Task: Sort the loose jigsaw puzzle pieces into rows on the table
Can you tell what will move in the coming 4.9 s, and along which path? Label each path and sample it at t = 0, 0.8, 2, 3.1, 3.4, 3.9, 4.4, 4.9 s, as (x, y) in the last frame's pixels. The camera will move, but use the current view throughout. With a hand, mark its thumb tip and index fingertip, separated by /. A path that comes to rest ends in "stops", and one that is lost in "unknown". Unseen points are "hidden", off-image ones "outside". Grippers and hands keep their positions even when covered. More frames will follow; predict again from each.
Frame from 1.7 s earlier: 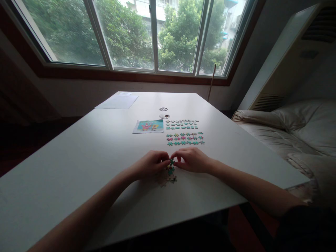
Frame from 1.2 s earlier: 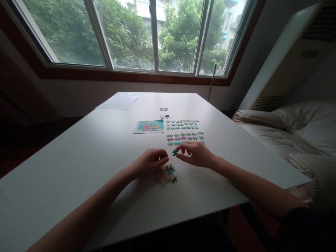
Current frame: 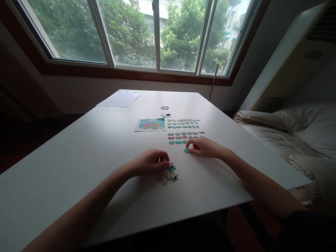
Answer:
teal jigsaw piece: (186, 150) (186, 151) (175, 153) (187, 134) (200, 121) (203, 124) (202, 125) (199, 124)
left hand: (170, 164)/(168, 167) (169, 159)/(169, 163) (173, 154)/(171, 157) (171, 164)/(175, 165) (168, 164)/(172, 165) (166, 159)/(170, 161) stops
right hand: (190, 152)/(187, 148) (188, 153)/(187, 150) (176, 154)/(177, 152) (189, 137)/(189, 133) (202, 124)/(202, 122) (204, 125)/(203, 123) (204, 127)/(202, 126) (198, 128)/(198, 126)

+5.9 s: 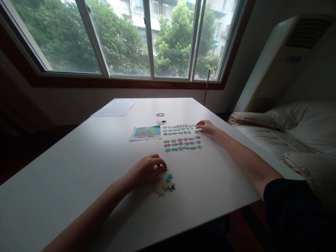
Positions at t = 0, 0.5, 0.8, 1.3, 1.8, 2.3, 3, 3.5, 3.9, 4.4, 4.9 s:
teal jigsaw edge piece: (169, 178) (169, 178) (169, 178) (169, 178) (169, 178) (171, 173) (168, 163) (168, 160) (168, 157) (168, 156) (173, 147)
left hand: (161, 168)/(166, 170) (162, 168)/(166, 170) (162, 167)/(166, 168) (162, 167)/(166, 169) (161, 167)/(164, 167) (163, 168)/(166, 169) (167, 167)/(168, 170) (167, 163)/(166, 167) (165, 159)/(164, 163) (164, 158)/(163, 163) (162, 163)/(161, 166)
right hand: (195, 128)/(196, 126) (195, 130)/(197, 129) (193, 132)/(193, 131) (190, 129)/(189, 130) (173, 181)/(168, 178) (174, 176)/(172, 173) (168, 164)/(168, 162) (171, 159)/(172, 158) (172, 158)/(172, 158) (172, 158)/(173, 158) (177, 149)/(178, 149)

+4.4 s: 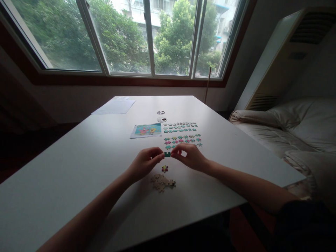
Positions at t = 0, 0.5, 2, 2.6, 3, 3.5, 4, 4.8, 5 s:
teal jigsaw edge piece: (167, 154) (173, 145) (199, 129) stops
yellow multicolored jigsaw piece: (165, 169) (165, 169) (162, 163) (161, 162) (162, 162) (166, 156) (167, 157) (180, 139) (186, 134)
left hand: (164, 155)/(163, 160) (162, 161)/(161, 163) (162, 164)/(162, 163) (160, 163)/(163, 159) (160, 163)/(162, 163) (165, 157)/(164, 157) (168, 157)/(168, 156) (160, 179)/(151, 177) (155, 183)/(148, 180)
right hand: (172, 156)/(173, 156) (177, 146)/(178, 146) (199, 128)/(198, 127) (180, 153)/(178, 154) (177, 164)/(174, 165) (173, 160)/(171, 160) (172, 157)/(171, 157) (185, 140)/(185, 141) (191, 136)/(191, 136)

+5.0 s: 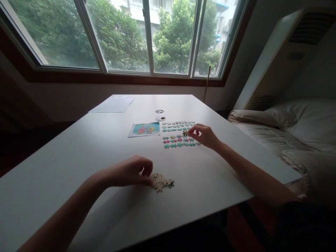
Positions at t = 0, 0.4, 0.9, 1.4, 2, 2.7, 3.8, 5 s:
yellow multicolored jigsaw piece: (185, 133) (202, 132) stops
green jigsaw piece: hidden (155, 176) (154, 176) (151, 167) (153, 163) (160, 158) (167, 152) (184, 133)
left hand: (152, 182)/(145, 179) (149, 181)/(153, 178) (152, 181)/(154, 180) (150, 169)/(153, 167) (153, 164)/(155, 165) (158, 161)/(158, 160) (165, 155)/(163, 158) (161, 162)/(162, 165)
right hand: (190, 135)/(190, 135) (204, 133)/(205, 133) (205, 133)/(204, 133) (198, 137)/(196, 137) (188, 148)/(185, 149) (175, 159)/(172, 160) (172, 154)/(172, 152) (190, 134)/(190, 135)

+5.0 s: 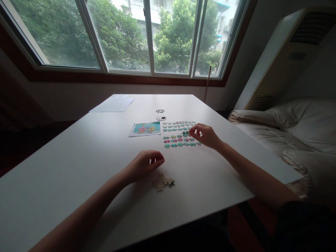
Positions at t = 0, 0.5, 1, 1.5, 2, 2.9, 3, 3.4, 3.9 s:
green jigsaw piece: (185, 133) (203, 130) (205, 138) stops
teal and pink jigsaw piece: hidden (166, 181) (166, 181) (166, 181) (166, 181) (171, 161) (170, 161) (170, 158) (170, 157)
left hand: (162, 161)/(163, 164) (163, 162)/(163, 166) (162, 163)/(163, 167) (162, 163)/(163, 167) (165, 172)/(163, 173) (168, 162)/(168, 164) (168, 162)/(167, 164) (167, 160)/(168, 162) (167, 159)/(168, 160)
right hand: (191, 134)/(191, 134) (206, 131)/(206, 131) (207, 139)/(208, 139) (207, 139)/(207, 139) (202, 138)/(201, 138) (175, 164)/(174, 163) (173, 164)/(172, 164) (172, 161)/(172, 163) (172, 161)/(173, 162)

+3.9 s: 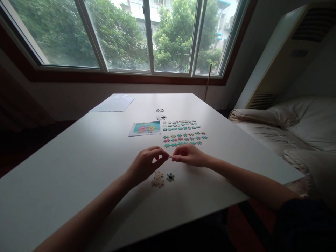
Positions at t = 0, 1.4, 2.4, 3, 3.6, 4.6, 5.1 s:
teal and pink jigsaw piece: (170, 156) (169, 152) (210, 133) (211, 136) stops
light turquoise jigsaw piece: (157, 178) (157, 178) (157, 178) (157, 178) (159, 173) (160, 173) (169, 158)
left hand: (167, 158)/(168, 159) (166, 156)/(166, 153) (157, 176)/(152, 175) (159, 170)/(154, 171) (158, 171)/(158, 171) (158, 171)/(159, 171) (166, 159)/(164, 162)
right hand: (172, 160)/(173, 162) (174, 154)/(173, 154) (212, 133)/(213, 134) (213, 136)/(213, 136) (208, 134)/(208, 134) (178, 169)/(176, 170) (173, 159)/(173, 159)

